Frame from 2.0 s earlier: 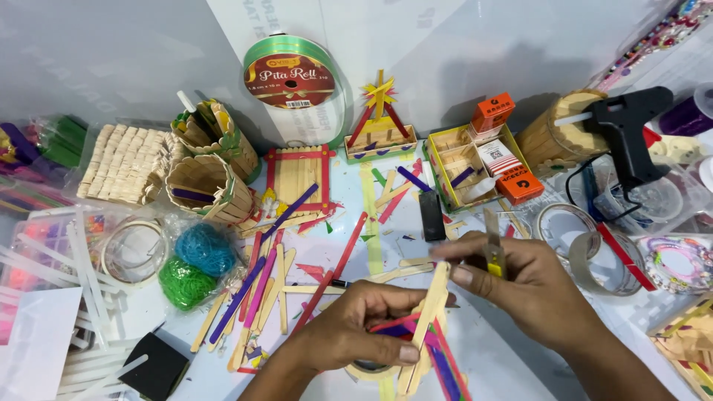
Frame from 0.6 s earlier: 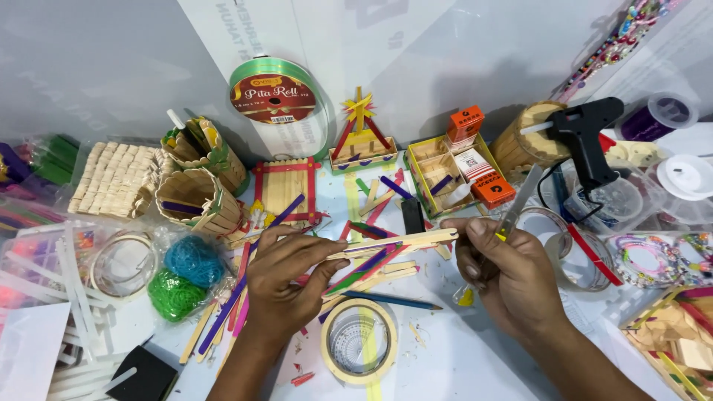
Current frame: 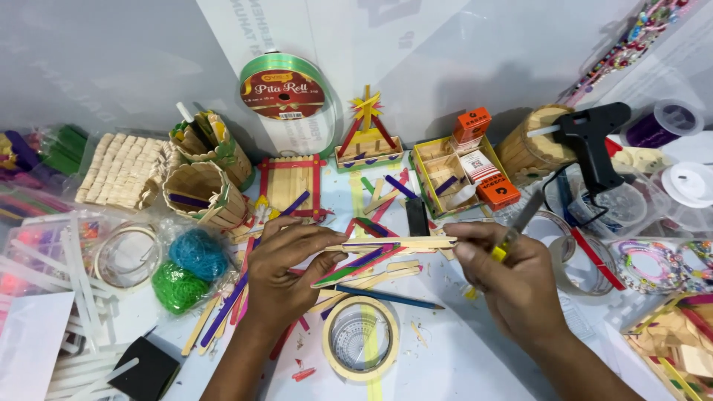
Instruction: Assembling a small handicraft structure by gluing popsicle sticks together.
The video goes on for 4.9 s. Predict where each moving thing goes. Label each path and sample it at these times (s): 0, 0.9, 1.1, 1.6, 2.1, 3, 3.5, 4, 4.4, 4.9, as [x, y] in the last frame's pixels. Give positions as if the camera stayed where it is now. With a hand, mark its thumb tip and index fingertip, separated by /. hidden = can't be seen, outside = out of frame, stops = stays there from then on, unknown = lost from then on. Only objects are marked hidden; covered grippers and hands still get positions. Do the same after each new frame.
popsicle-stick figure with colorful wings: [379, 247] [379, 248] [383, 236] [388, 226] [355, 246] [345, 258] [341, 247] [334, 243] [340, 246] [350, 231]
yellow utility knife: [501, 250] [505, 262] [517, 259] [516, 257] [470, 275] [461, 274] [457, 281] [460, 277] [456, 279] [450, 287]
left hand: [345, 253]/[343, 240] [343, 248]/[332, 221] [331, 239]/[287, 188] [367, 263]/[300, 200] [384, 268]/[370, 239] [376, 266]/[369, 232] [363, 257]/[370, 229] [363, 259]/[358, 224] [386, 273]/[379, 262] [383, 273]/[394, 275]
right hand: [459, 251]/[449, 230] [445, 262]/[451, 244] [452, 254]/[459, 237] [452, 248]/[462, 232] [415, 271]/[423, 257] [412, 273]/[418, 257] [407, 281]/[416, 248] [416, 273]/[414, 257] [404, 284]/[406, 267] [399, 292]/[403, 281]

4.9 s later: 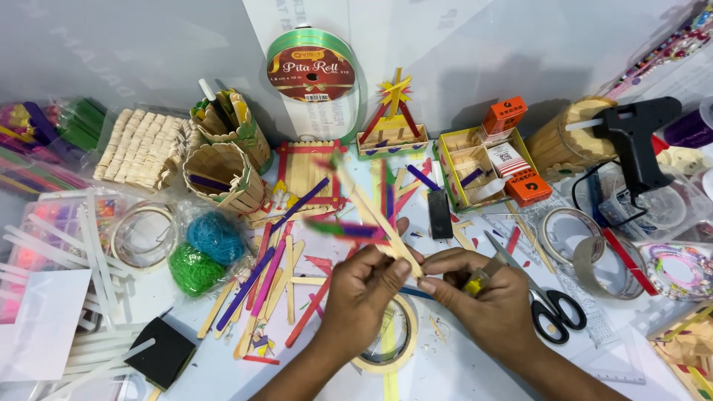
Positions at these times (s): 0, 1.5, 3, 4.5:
popsicle-stick figure with colorful wings: [373, 219] [401, 208] [423, 216] [433, 222]
yellow utility knife: [477, 283] [460, 285] [457, 285] [460, 279]
left hand: [407, 265]/[417, 267] [412, 273]/[426, 274] [419, 299]/[433, 261] [428, 305]/[442, 274]
right hand: [422, 285]/[426, 274] [452, 297]/[434, 252] [433, 297]/[441, 256] [438, 289]/[450, 249]

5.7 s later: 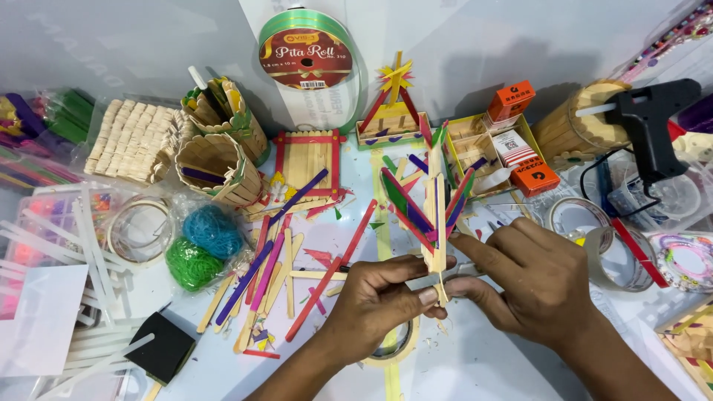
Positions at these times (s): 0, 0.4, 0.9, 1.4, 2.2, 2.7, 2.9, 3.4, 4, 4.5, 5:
popsicle-stick figure with colorful wings: [436, 214] [439, 214] [444, 216] [440, 217] [422, 208] [410, 204] [406, 201] [416, 206] [418, 204] [424, 208] [413, 230]
yellow utility knife: [468, 270] [471, 264] [477, 257] [504, 237] [487, 299] [507, 310] [493, 313] [497, 283] [483, 263] [480, 260] [479, 266]
left hand: [437, 297]/[453, 276] [439, 297]/[456, 281] [443, 304]/[458, 284] [443, 297]/[449, 266] [431, 282]/[439, 283] [424, 274]/[436, 270] [422, 272]/[434, 272] [432, 277]/[445, 259] [433, 277]/[433, 246] [433, 279]/[431, 249] [425, 277]/[424, 250]
right hand: [446, 284]/[454, 240] [452, 274]/[464, 236] [461, 268]/[475, 232] [508, 245]/[483, 234] [437, 308]/[440, 240] [454, 315]/[442, 264] [443, 316]/[428, 272] [448, 268]/[447, 256] [436, 272]/[431, 265] [441, 272]/[437, 262] [441, 278]/[441, 274]

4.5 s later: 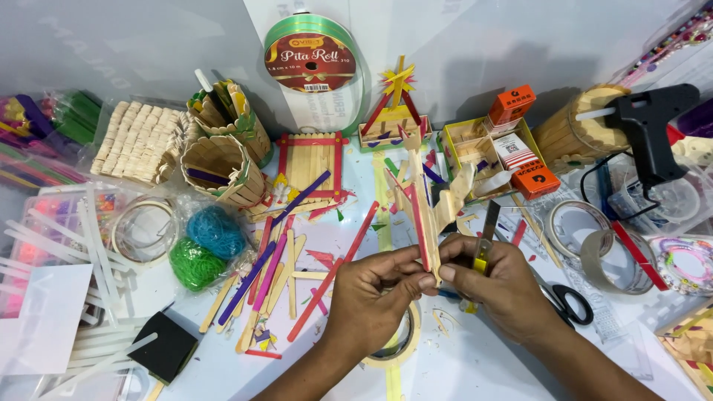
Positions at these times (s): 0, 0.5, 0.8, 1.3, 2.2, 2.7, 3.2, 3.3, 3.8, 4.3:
popsicle-stick figure with colorful wings: [424, 209] [414, 232] [368, 221] [303, 188] [378, 228] [407, 222] [397, 240] stops
yellow utility knife: [480, 262] [479, 268] [484, 265] [504, 251] [488, 276] [518, 252] [518, 250] [523, 247] [537, 250] [545, 268]
left hand: [433, 279]/[432, 250] [425, 278]/[425, 251] [400, 255]/[409, 238] [333, 208]/[331, 212] [410, 265]/[413, 227] [398, 261]/[397, 230] [370, 233]/[374, 246] [370, 233]/[376, 225] [358, 231]/[362, 233] [363, 234]/[367, 233]
right hand: [441, 273]/[437, 263] [441, 279]/[441, 275] [443, 271]/[436, 255] [462, 250]/[458, 245] [441, 272]/[441, 249] [467, 251]/[463, 241] [466, 254]/[462, 253] [470, 250]/[463, 248] [478, 254]/[470, 225] [475, 257]/[474, 237]

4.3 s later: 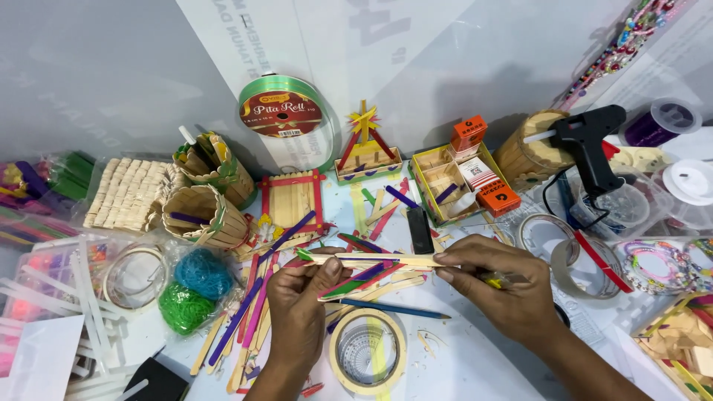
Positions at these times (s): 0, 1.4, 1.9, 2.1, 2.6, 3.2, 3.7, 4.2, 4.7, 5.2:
popsicle-stick figure with colorful wings: [371, 263] [345, 243] [306, 201] [335, 205] [356, 219] [373, 230] [363, 253] [362, 254] [363, 257] [376, 248]
yellow utility knife: [498, 281] [445, 289] [467, 273] hidden hidden hidden [467, 320] stops
small wooden stick sliver: hidden hidden hidden hidden hidden [421, 282] [353, 273] [350, 281] [352, 277] hidden
left hand: [338, 263]/[342, 262] [377, 273]/[380, 281] [315, 242]/[322, 264] [327, 249]/[332, 229] [338, 262]/[346, 238] [345, 272]/[358, 245] [352, 284]/[370, 259] [354, 278]/[379, 265] [354, 281]/[380, 266] [348, 278]/[377, 260]
right hand: [441, 276]/[437, 257] [410, 289]/[412, 270] [455, 287]/[476, 278] [439, 268]/[439, 263] [411, 279]/[412, 276] [437, 280]/[426, 279] [379, 256]/[366, 275] [358, 274]/[352, 278] [359, 278]/[361, 281] [365, 279]/[362, 279]

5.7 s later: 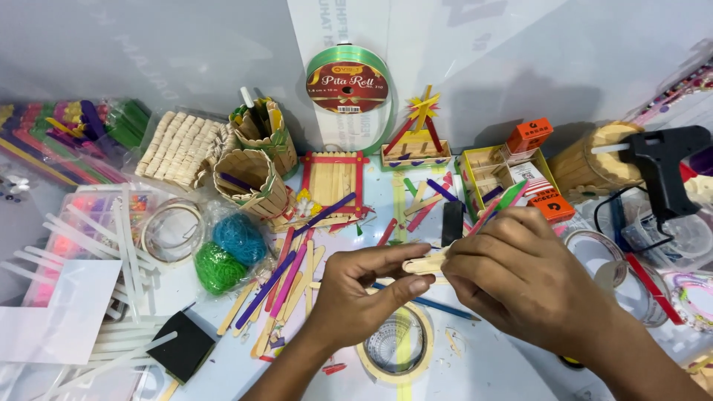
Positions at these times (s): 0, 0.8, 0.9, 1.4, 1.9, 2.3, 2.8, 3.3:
popsicle-stick figure with colorful wings: [462, 243] [462, 241] [462, 242] [466, 249] [470, 296] [471, 294] [444, 275] [447, 276]
left hand: [427, 285]/[429, 246] [420, 277]/[420, 254] [424, 284]/[421, 258] [415, 279]/[425, 264] [434, 284]/[436, 261] stops
right hand: [447, 272]/[447, 264] [442, 278]/[441, 272] [442, 277]/[445, 276] [444, 280]/[447, 283] [448, 282]/[446, 276] [448, 275]/[444, 275] [449, 275]/[449, 275] [456, 277]/[459, 277]

